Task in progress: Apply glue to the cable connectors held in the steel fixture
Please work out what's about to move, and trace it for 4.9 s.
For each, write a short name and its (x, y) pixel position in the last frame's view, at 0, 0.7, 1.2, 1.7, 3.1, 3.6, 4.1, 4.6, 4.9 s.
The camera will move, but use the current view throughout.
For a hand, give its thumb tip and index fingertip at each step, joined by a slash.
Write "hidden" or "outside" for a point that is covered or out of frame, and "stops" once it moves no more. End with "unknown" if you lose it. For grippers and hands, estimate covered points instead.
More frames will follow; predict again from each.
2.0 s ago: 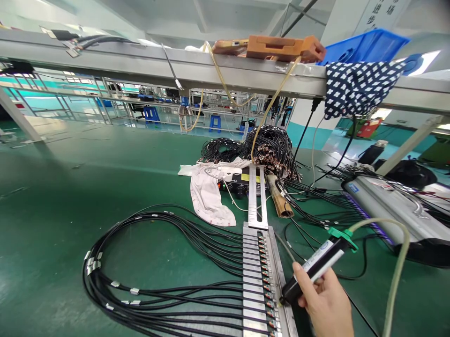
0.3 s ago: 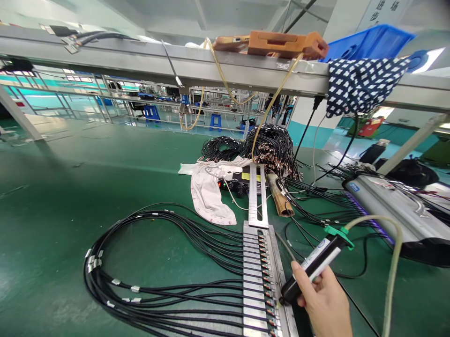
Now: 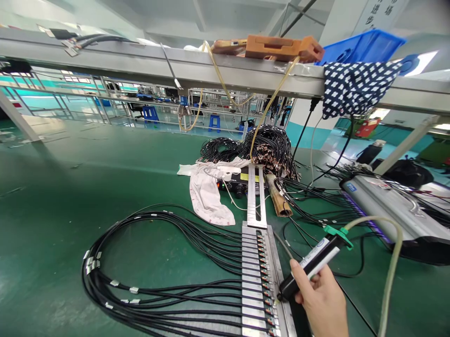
black glue syringe with green cap: (314, 262) (312, 265) (310, 264) (308, 265) (316, 264) (309, 270) (306, 271) stops
right hand: (290, 260)/(303, 274) (292, 262)/(301, 273) (290, 262)/(298, 271) (288, 265)/(296, 273) (295, 262)/(305, 275) (291, 269)/(298, 277) (288, 269)/(296, 276) stops

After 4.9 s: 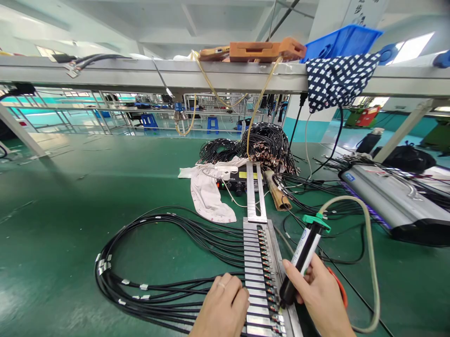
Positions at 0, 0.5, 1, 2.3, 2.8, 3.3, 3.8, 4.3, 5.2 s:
black glue syringe with green cap: (302, 258) (303, 257) (308, 257) (299, 261) (298, 262) (297, 262) (298, 262) (301, 260) (314, 272)
right hand: (284, 257)/(293, 264) (285, 257)/(295, 267) (289, 255)/(300, 266) (282, 261)/(290, 268) (282, 263)/(288, 266) (281, 263)/(289, 268) (281, 262)/(288, 267) (282, 262)/(291, 266) (294, 267)/(306, 282)

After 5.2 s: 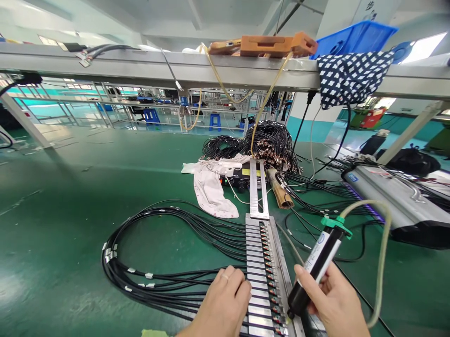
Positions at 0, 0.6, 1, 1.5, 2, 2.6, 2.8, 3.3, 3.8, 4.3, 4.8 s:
black glue syringe with green cap: (316, 266) (312, 266) (310, 267) (310, 269) (310, 268) (312, 266) (314, 266) (316, 273) (311, 273) stops
right hand: (297, 260)/(307, 275) (293, 262)/(305, 276) (292, 264)/(303, 277) (292, 265)/(301, 278) (293, 264)/(301, 276) (294, 263)/(304, 275) (296, 263)/(306, 276) (297, 268)/(305, 280) (293, 270)/(303, 282) stops

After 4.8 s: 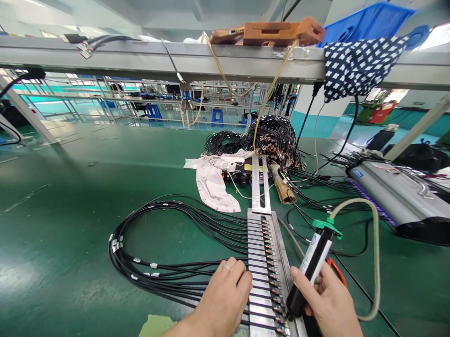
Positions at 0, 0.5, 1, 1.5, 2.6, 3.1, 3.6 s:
black glue syringe with green cap: (309, 267) (311, 266) (315, 265) (317, 264) hidden hidden (297, 212)

